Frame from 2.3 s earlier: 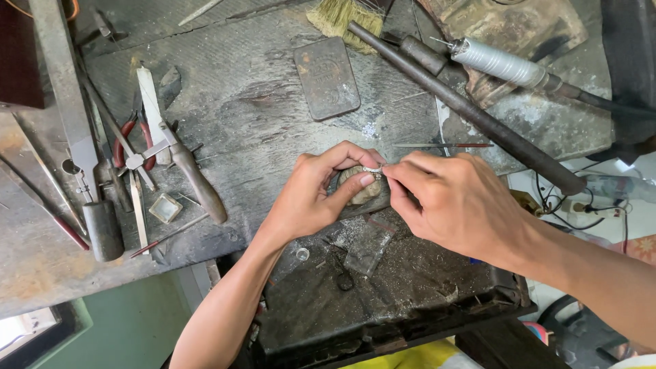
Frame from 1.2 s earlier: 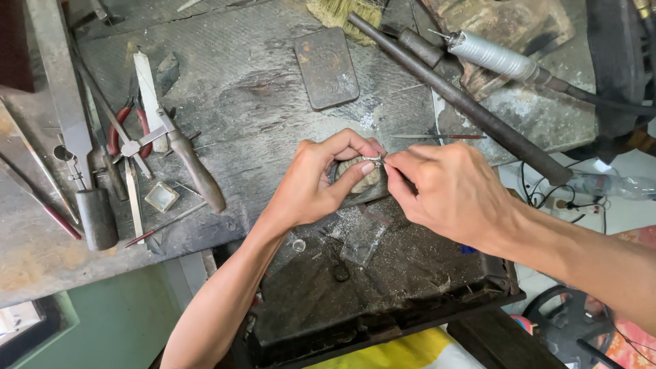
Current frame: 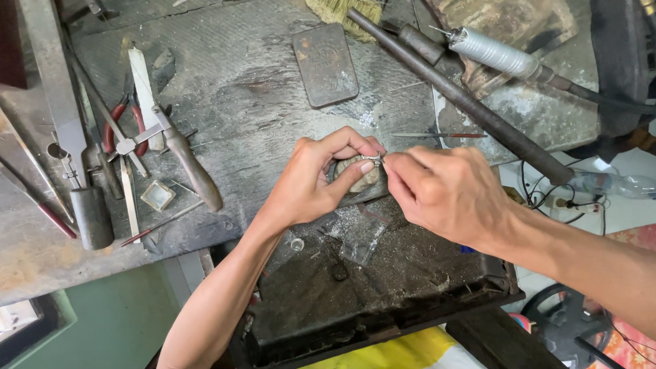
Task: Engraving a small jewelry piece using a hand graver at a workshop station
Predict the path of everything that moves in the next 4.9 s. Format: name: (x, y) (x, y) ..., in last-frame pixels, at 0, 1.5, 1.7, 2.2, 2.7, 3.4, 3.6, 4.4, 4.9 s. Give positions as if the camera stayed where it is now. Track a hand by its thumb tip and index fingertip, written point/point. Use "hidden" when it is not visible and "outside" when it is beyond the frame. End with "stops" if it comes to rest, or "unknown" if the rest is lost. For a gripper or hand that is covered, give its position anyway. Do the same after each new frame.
left hand: (369, 165)/(373, 157) (367, 166)/(370, 157) (370, 166)/(370, 158) (367, 166)/(369, 157) (354, 169)/(361, 164) (374, 164)/(373, 155) stops
right hand: (390, 163)/(399, 171) (389, 162)/(410, 176) (393, 162)/(408, 172) (406, 161)/(398, 158) (395, 155)/(412, 169) (394, 176)/(383, 154) (393, 172)/(384, 155) (392, 170)/(378, 153) (387, 168)/(382, 155)

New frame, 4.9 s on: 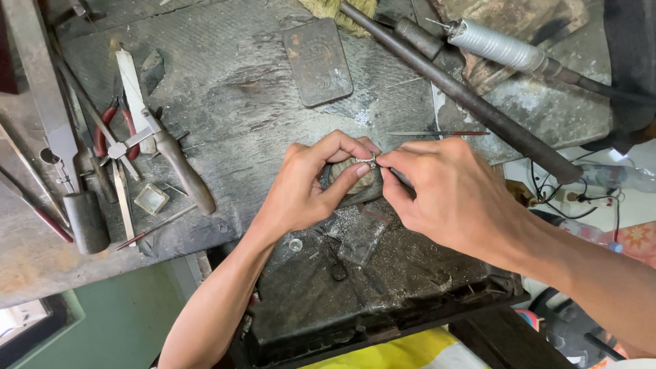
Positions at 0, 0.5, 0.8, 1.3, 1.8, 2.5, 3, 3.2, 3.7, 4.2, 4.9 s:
dark-handled hand graver: (401, 178) (404, 178) (405, 177) (406, 175) (409, 181) (417, 186) (410, 187) (408, 185) (406, 178) (406, 176) (398, 182)
right hand: (381, 171)/(377, 157) (383, 169)/(383, 165) (383, 170)/(385, 168) (386, 167)/(388, 169) (394, 164)/(388, 161) (396, 180)/(390, 163) (389, 177)/(380, 159) (386, 172)/(377, 158) (386, 170)/(372, 157) (387, 170)/(375, 156) (383, 170)/(395, 176)

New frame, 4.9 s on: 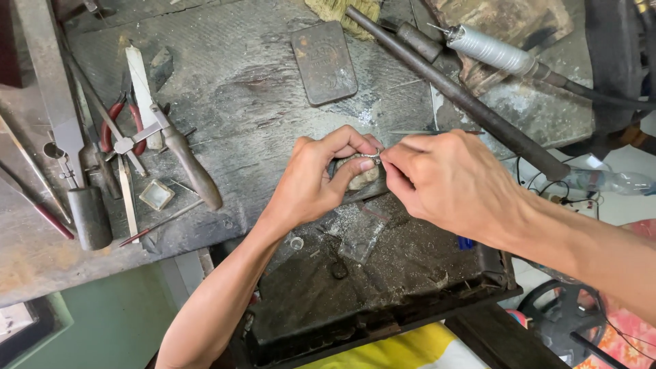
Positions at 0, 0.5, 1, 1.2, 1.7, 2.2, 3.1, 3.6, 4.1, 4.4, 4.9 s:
right hand: (388, 164)/(400, 169) (390, 166)/(412, 173) (387, 164)/(406, 176) (389, 166)/(411, 169) (393, 166)/(383, 152) (391, 166)/(379, 153) (392, 164)/(381, 148) (392, 165)/(379, 154) stops

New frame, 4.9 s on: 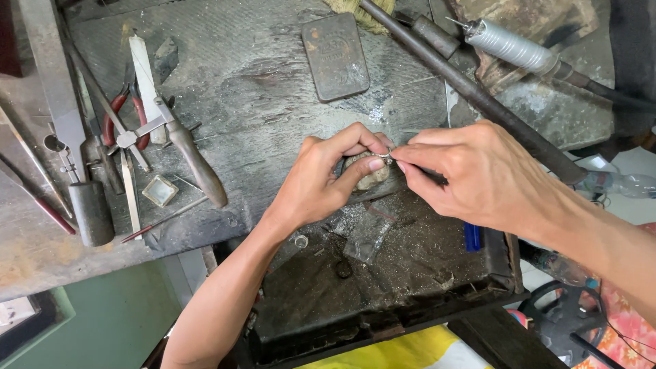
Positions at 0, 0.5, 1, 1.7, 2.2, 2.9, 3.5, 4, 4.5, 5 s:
dark-handled hand graver: (426, 173) (427, 173) (418, 165) (420, 161) (421, 163) (421, 167) (421, 174) (421, 172) (418, 177) (414, 180)
right hand: (404, 165)/(391, 155) (406, 165)/(392, 157) (401, 160)/(408, 173) (401, 158)/(403, 164) (400, 158)/(402, 161) (401, 160)/(403, 165) (403, 165)/(393, 154) (401, 160)/(391, 153) (400, 165)/(400, 156) (399, 164)/(418, 177)

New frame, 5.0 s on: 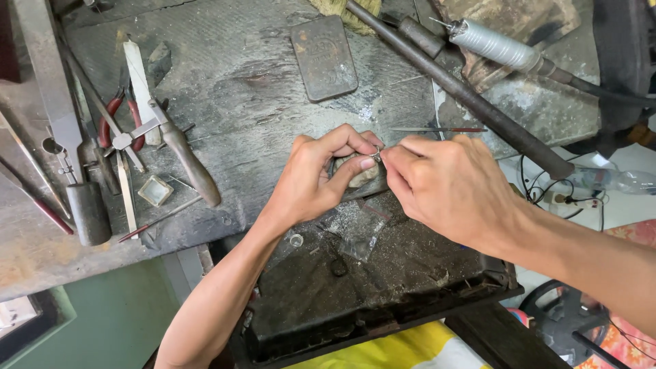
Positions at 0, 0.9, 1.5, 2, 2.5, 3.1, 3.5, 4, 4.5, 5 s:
dark-handled hand graver: (402, 176) (406, 171) (407, 167) (406, 171) (413, 149) (422, 151) (439, 166) (419, 167) stops
right hand: (387, 161)/(406, 174) (389, 160)/(396, 168) (389, 159)/(389, 156) (388, 157)/(407, 164) (391, 154)/(388, 149) (396, 159)/(393, 150) (412, 164)/(408, 152) (401, 167)/(391, 145) (400, 165)/(386, 141) (403, 170)/(389, 141)

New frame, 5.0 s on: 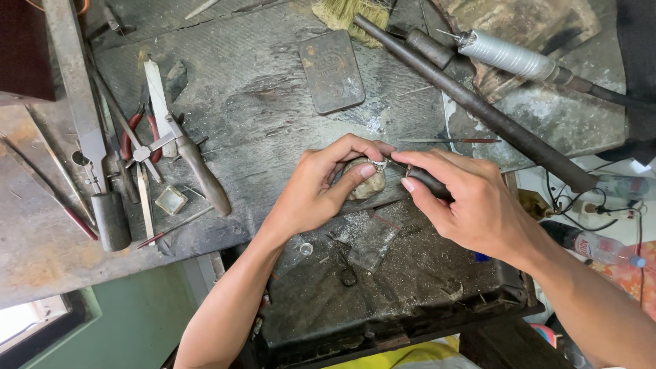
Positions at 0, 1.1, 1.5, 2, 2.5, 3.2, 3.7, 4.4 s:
dark-handled hand graver: (423, 178) (416, 185) (416, 183) (415, 184) (415, 183) (412, 192) (410, 193) (406, 189)
left hand: (372, 167)/(379, 160) (377, 170)/(379, 161) (377, 170)/(379, 160) (378, 171)/(377, 161) (379, 172)/(376, 162) (379, 174)/(375, 164) (375, 172)/(371, 169) (375, 174)/(370, 171)
right hand: (408, 184)/(393, 154) (398, 183)/(386, 163) (397, 176)/(382, 162) (396, 176)/(382, 162) (396, 177)/(382, 161) (395, 183)/(384, 161) (392, 182)/(385, 165) (392, 176)/(407, 187)

